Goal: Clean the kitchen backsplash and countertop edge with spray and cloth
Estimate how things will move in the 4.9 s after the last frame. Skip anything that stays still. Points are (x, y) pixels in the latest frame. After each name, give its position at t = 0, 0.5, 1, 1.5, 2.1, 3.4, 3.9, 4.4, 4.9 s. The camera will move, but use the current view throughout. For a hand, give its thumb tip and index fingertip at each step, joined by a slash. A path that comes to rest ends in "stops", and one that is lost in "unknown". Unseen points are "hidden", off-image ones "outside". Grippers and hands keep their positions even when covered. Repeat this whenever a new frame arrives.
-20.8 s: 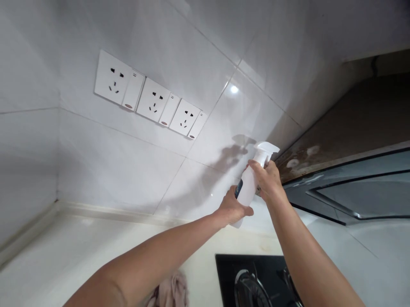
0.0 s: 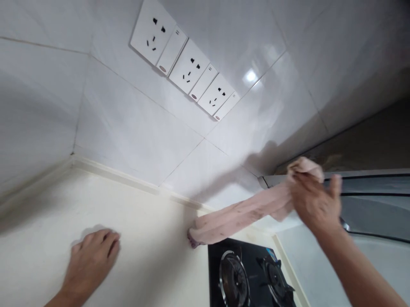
pink cloth with purple trim: (256, 207) (235, 219) (229, 213) (231, 215) (231, 212) hidden (268, 219) (226, 221) (215, 227)
right hand: (294, 189)/(283, 177) (276, 195)/(267, 183) (263, 184)/(259, 175) stops

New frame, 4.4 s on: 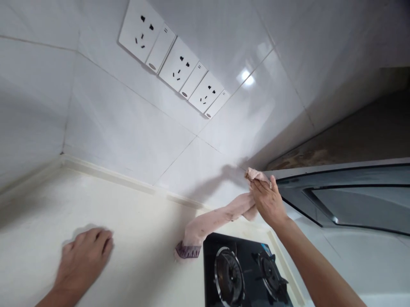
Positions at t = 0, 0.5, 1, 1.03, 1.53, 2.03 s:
pink cloth with purple trim: (220, 217) (210, 224) (223, 224) (224, 224) (206, 218) (215, 214)
left hand: (108, 239)/(110, 236) (108, 238)/(110, 236) (108, 239)/(110, 237) (108, 239)/(110, 238) (108, 237)/(109, 236) (195, 249)/(188, 227)
right hand: (256, 190)/(250, 182) (240, 204)/(235, 196) (266, 188)/(262, 185) (264, 187)/(261, 184) (233, 193)/(228, 190) (255, 197)/(250, 197)

